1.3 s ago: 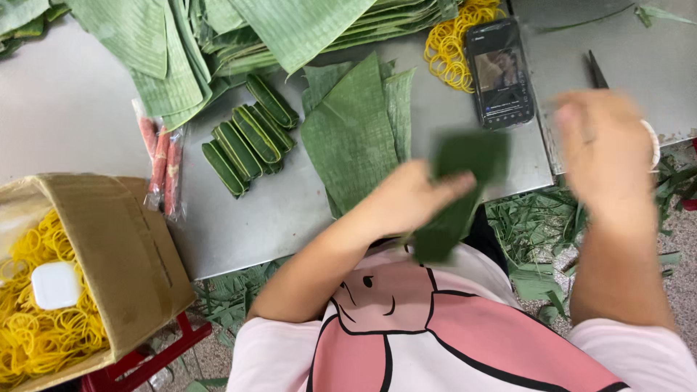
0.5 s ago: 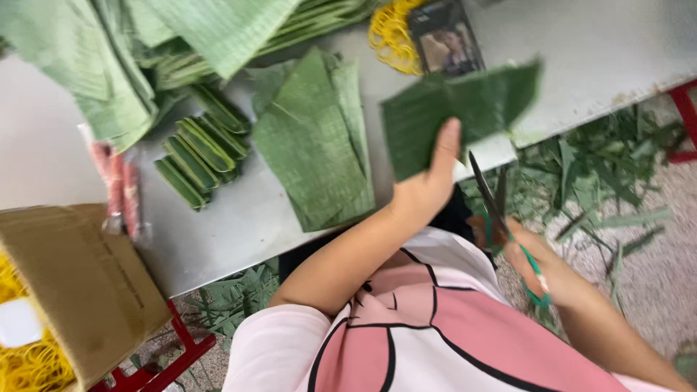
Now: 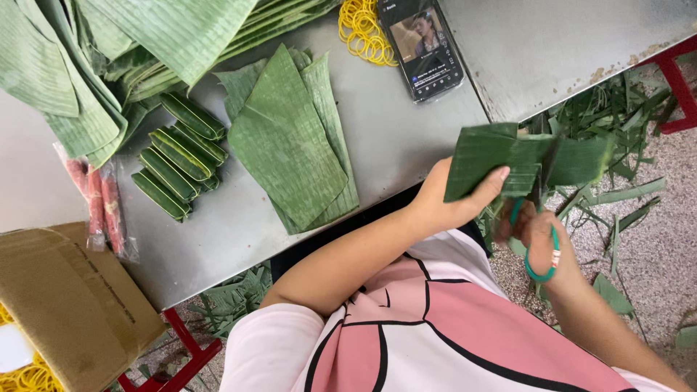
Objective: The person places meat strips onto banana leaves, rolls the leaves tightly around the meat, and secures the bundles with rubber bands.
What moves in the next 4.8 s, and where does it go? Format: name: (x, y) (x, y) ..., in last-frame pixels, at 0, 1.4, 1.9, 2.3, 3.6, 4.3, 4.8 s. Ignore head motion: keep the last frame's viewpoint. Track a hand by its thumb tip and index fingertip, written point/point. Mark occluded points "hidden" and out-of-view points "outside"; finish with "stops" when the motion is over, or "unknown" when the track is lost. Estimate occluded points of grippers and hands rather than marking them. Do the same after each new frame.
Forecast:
small dark banana leaf piece: (499, 161) (322, 107) (301, 155) (291, 160) (283, 161) (288, 165) (280, 163)
teal-handled scissors: (540, 201) (452, 102) stops
plastic-wrapped meat strip: (95, 201) (95, 201) (95, 201) (101, 206) (289, 195) hidden hidden
left hand: (502, 177)/(506, 162) (278, 193)/(235, 167) (185, 205)/(167, 195) (138, 210)/(122, 218) (299, 206)/(281, 196) (302, 189)/(292, 172) (323, 241)/(314, 219)
right hand: (540, 211)/(514, 224) (344, 131)/(346, 117) (317, 199)/(297, 193) (316, 215)/(293, 201) (315, 197)/(312, 183) (318, 182)/(309, 165) (314, 174)/(300, 157)

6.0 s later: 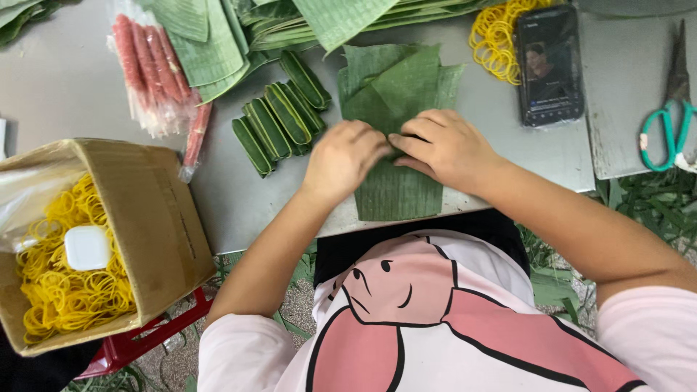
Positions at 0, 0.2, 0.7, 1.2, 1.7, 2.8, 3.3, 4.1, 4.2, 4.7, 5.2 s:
banana leaf wrapper: (392, 114) (392, 116) (384, 109) (382, 154) (416, 180) (409, 186) (438, 196) (404, 180) (400, 176) (459, 203) (406, 162)
yellow rubber band: hidden hidden hidden hidden hidden hidden hidden hidden (404, 167) (470, 156) (390, 167)
left hand: (387, 151)/(380, 140) (382, 151)/(373, 133) (380, 128)/(376, 97) (400, 169)/(395, 135) (404, 242)/(396, 124) (416, 214)/(405, 143) (418, 214)/(437, 163) (418, 219)/(382, 133) (409, 222)/(385, 131) (439, 258)/(434, 170) (407, 207)/(387, 139)
right hand: (402, 165)/(395, 139) (399, 150)/(395, 125) (402, 125)/(392, 94) (411, 161)/(408, 115) (427, 223)/(418, 142) (429, 226)/(419, 169) (451, 174)/(441, 165) (460, 105)/(467, 102) (429, 150)/(433, 147) (482, 170)/(474, 173) (403, 206)/(420, 203)

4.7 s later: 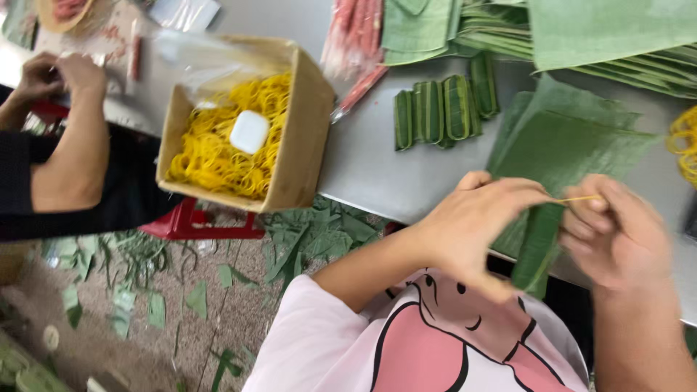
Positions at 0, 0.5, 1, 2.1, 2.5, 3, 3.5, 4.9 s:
banana leaf wrapper: (537, 242) (487, 187) (489, 215) (366, 131) (368, 129) (371, 126) stops
yellow rubber band: (575, 199) (487, 185) (516, 200) hidden hidden hidden hidden hidden
large pale banana leaf: (610, 27) (610, 27) (610, 27) (525, 19) (451, 95) (432, 109) (337, 17) (379, 3)
long banana leaf strip: hidden hidden hidden hidden hidden (517, 83) hidden (624, 204)
left hand: (506, 288)/(539, 201) (496, 228)/(490, 157) (505, 238)/(475, 184) (396, 163)/(344, 96) (382, 111)/(393, 91) (376, 71)/(378, 68) outside (507, 228)/(519, 216)
right hand: (577, 217)/(566, 217) (486, 226)/(506, 229) (512, 201)/(509, 159) (528, 29)/(519, 50) (454, 198)/(452, 197) (539, 172)/(524, 160) unknown

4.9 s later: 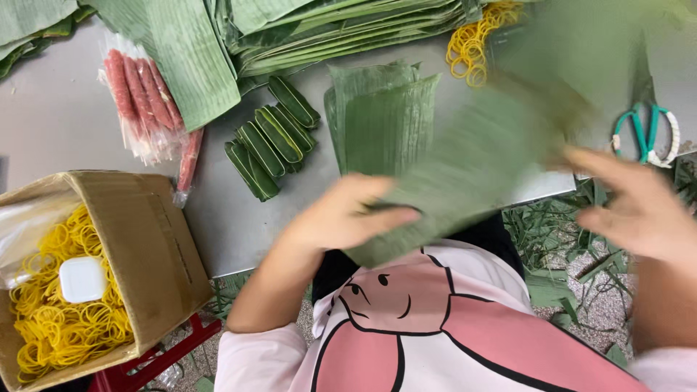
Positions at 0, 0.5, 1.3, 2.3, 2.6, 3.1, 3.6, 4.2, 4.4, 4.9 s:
plastic-wrapped meat strip: (188, 160) (188, 160) (188, 160) (188, 160) (197, 141) (333, 178) (376, 175) (380, 170) (377, 173) (387, 168)
long banana leaf strip: (495, 152) (398, 205) (422, 234) (383, 140) stops
left hand: (406, 215)/(414, 198) (387, 162)/(407, 158) (447, 214)/(447, 204) (274, 176)/(261, 168) (207, 152)/(190, 142) (320, 185)/(314, 176) (356, 176)/(363, 163) (354, 169)/(366, 158) (348, 170)/(365, 166) (384, 193)/(374, 175)
right hand: (572, 182)/(577, 147) (426, 274)/(393, 209) (484, 197)/(481, 176) (395, 198)/(372, 174) (371, 204)/(370, 172) (400, 179)/(382, 163) (418, 166)/(407, 176) (410, 179)/(402, 166) (412, 176)/(414, 187) (407, 184)/(405, 169)

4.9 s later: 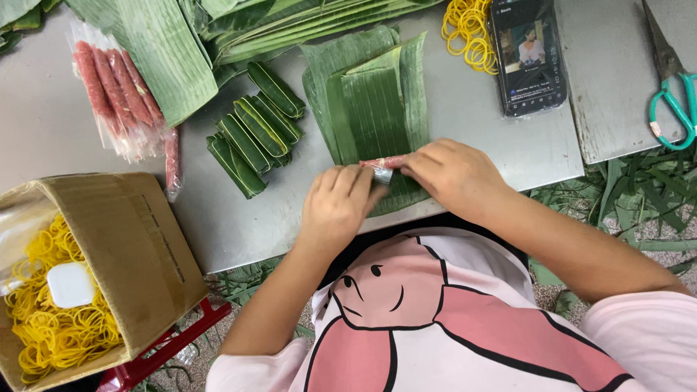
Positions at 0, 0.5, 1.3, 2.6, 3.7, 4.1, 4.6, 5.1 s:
long banana leaf strip: (377, 125) (376, 125) (375, 124) (375, 114) (386, 154) (387, 136) hidden hidden
banana leaf wrapper: (381, 122) (381, 122) (381, 122) (381, 122) (377, 120) (378, 107) (380, 107) (378, 96)
left hand: (380, 189)/(368, 170) (373, 173)/(371, 159) (375, 157)/(374, 144) (370, 143)/(367, 125) (371, 193)/(375, 180) (382, 155)/(372, 142) (378, 143)/(374, 129) (370, 125)/(367, 108)
right hand: (403, 179)/(401, 163) (398, 176)/(394, 158) (393, 164)/(387, 147) (391, 140)/(381, 119) (402, 190)/(388, 157) (399, 175)/(392, 152) (398, 150)/(396, 130) (395, 128)/(390, 107)

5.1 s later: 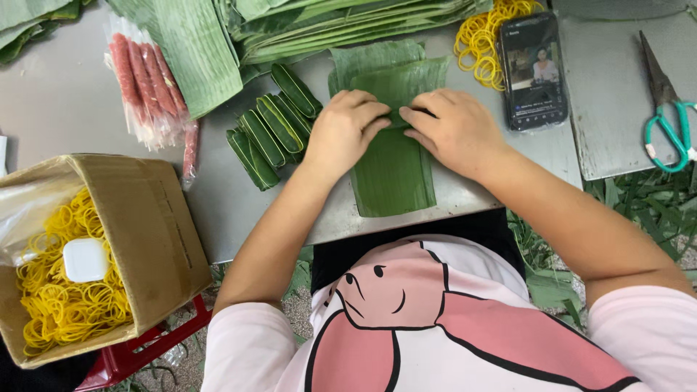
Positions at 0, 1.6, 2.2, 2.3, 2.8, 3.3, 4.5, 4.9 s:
banana leaf wrapper: (397, 98) (417, 185) (455, 198) (445, 201) (430, 222) (439, 202) (416, 178) (407, 178)
left hand: (386, 126)/(384, 110) (417, 180)/(418, 129) (429, 239)/(428, 146) (430, 244)/(421, 148) (412, 220)/(449, 182) (426, 240)/(421, 160) (425, 213)/(392, 147) (416, 218)/(381, 135)
right hand: (410, 130)/(407, 110) (596, 184)/(646, 112) (451, 236)/(452, 166) (446, 240)/(436, 175) (419, 222)/(419, 210) (444, 170)/(434, 158) (435, 129)/(428, 119) (496, 65)/(493, 62)

